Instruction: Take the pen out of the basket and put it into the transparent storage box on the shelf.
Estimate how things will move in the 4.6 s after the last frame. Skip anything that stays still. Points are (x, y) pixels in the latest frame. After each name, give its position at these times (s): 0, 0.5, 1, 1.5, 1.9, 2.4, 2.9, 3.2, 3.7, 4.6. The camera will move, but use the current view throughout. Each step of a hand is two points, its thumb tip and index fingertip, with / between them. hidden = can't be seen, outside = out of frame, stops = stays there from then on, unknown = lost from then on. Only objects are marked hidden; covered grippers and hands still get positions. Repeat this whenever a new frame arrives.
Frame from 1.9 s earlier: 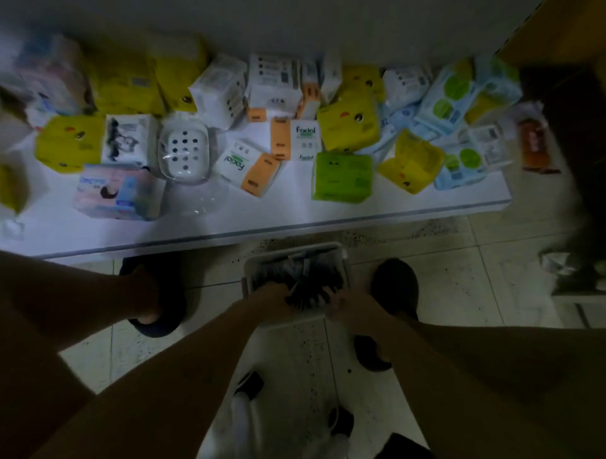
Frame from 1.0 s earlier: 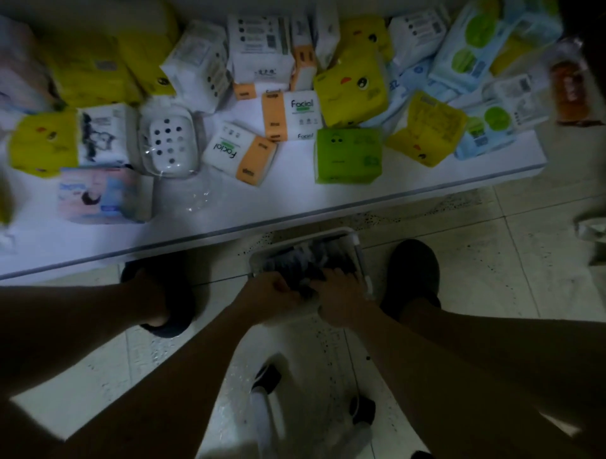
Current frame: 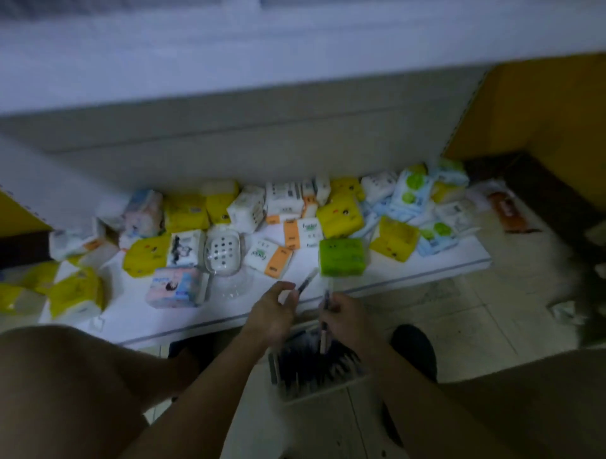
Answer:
black pen with clear cap: (302, 286) (298, 196) outside outside outside outside outside hidden hidden hidden
black pen with clear cap: (325, 318) (324, 222) (202, 30) outside outside outside outside outside hidden hidden
left hand: (295, 285)/(298, 288) (292, 188)/(305, 196) outside unknown
right hand: (318, 309)/(324, 316) (310, 220)/(320, 202) outside unknown

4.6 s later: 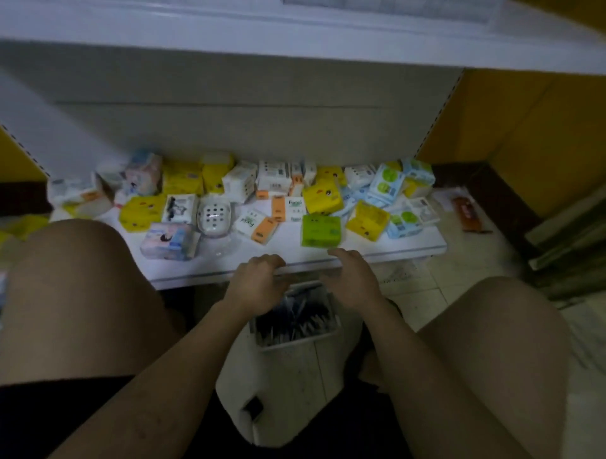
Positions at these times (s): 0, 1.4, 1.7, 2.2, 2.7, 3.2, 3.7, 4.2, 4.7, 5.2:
black pen with clear cap: hidden hidden hidden hidden (306, 288) (292, 279) (292, 275) (286, 241) (273, 174) (246, 48)
black pen with clear cap: hidden hidden hidden hidden hidden hidden (316, 300) (320, 260) (327, 182) (304, 99)
left hand: (291, 280)/(286, 263) (291, 328)/(286, 330) (295, 332)/(296, 331) (300, 309)/(295, 307) (298, 300)/(305, 294) (286, 290)/(294, 289) (287, 285)/(296, 280) (285, 244)/(290, 240) (273, 164)/(284, 160) outside/(274, 3)
right hand: (319, 275)/(327, 251) (314, 329)/(317, 321) (309, 334)/(311, 319) (309, 326)/(312, 329) (314, 316)/(317, 316) (307, 320)/(309, 323) (318, 298)/(322, 307) (324, 250)/(328, 255) (325, 204)/(321, 191) (304, 104)/(288, 98)

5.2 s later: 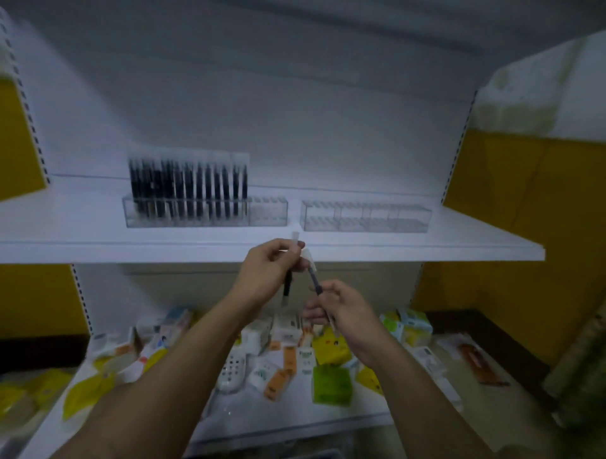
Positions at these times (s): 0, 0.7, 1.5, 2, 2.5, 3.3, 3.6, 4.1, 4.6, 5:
black pen with clear cap: (290, 270) (238, 173) (233, 156) (236, 178) hidden hidden hidden hidden hidden hidden
black pen with clear cap: (320, 292) (259, 177) (247, 164) (243, 180) (245, 181) hidden hidden hidden hidden hidden
left hand: (297, 244)/(304, 249) (242, 146)/(244, 131) (234, 121)/(236, 113) (244, 144)/(238, 139) (242, 171)/(237, 152) (333, 390)/(327, 370) (316, 449)/(312, 437) outside outside outside
right hand: (320, 293)/(311, 291) (258, 173)/(262, 125) (246, 148)/(250, 125) (250, 189)/(242, 145) (248, 198)/(268, 151) (348, 405)/(357, 381) (335, 449)/(339, 438) outside outside outside

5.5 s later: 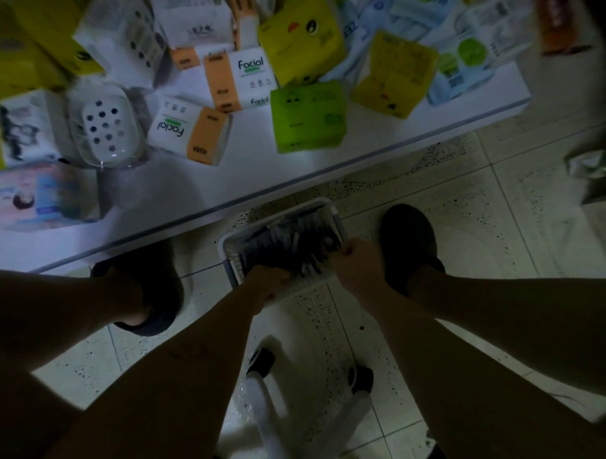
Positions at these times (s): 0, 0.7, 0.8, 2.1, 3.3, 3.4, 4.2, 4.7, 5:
black pen with clear cap: hidden (268, 266) (254, 266) hidden hidden hidden hidden hidden hidden
left hand: (290, 275)/(285, 274) (279, 264)/(272, 276) (266, 266)/(266, 280) unknown
right hand: (335, 258)/(345, 258) (321, 241)/(320, 270) (321, 251)/(322, 275) unknown

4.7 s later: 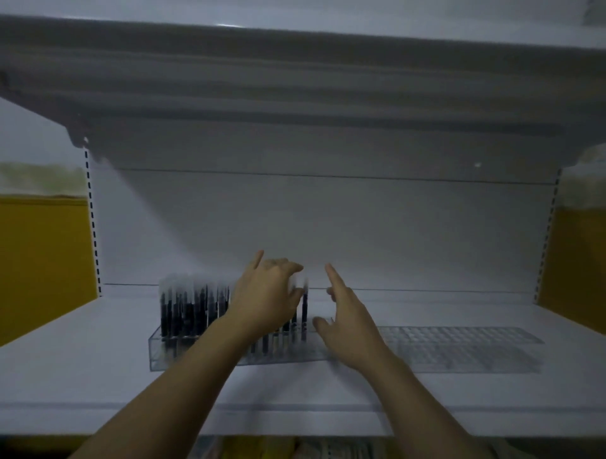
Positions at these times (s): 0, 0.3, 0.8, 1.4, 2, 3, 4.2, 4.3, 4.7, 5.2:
left hand: (305, 282)/(304, 258) (333, 338)/(335, 299) outside outside outside outside outside outside outside outside
right hand: (313, 313)/(329, 258) (337, 341)/(343, 290) outside outside outside outside outside outside outside outside

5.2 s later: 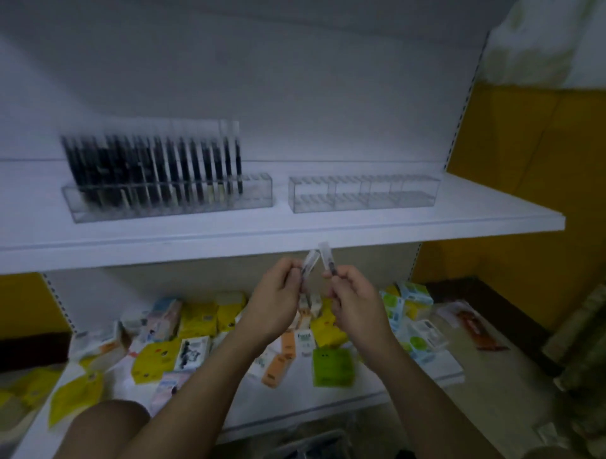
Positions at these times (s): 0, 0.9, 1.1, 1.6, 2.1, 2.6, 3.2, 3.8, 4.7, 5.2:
black pen with clear cap: (305, 272) (217, 125) (215, 118) (224, 149) (226, 155) hidden hidden hidden hidden hidden
black pen with clear cap: (333, 273) (247, 143) (242, 128) (235, 153) (236, 155) hidden hidden hidden hidden hidden
left hand: (299, 265)/(307, 281) (217, 83)/(217, 65) (221, 74)/(221, 58) (227, 113)/(230, 107) (229, 114)/(227, 114) (261, 162)/(262, 144) (327, 359)/(323, 339) outside outside outside
right hand: (333, 274)/(323, 282) (241, 114)/(250, 75) (241, 96)/(249, 63) (234, 140)/(232, 113) (247, 163)/(235, 112) (282, 170)/(287, 130) (348, 365)/(350, 341) outside outside outside

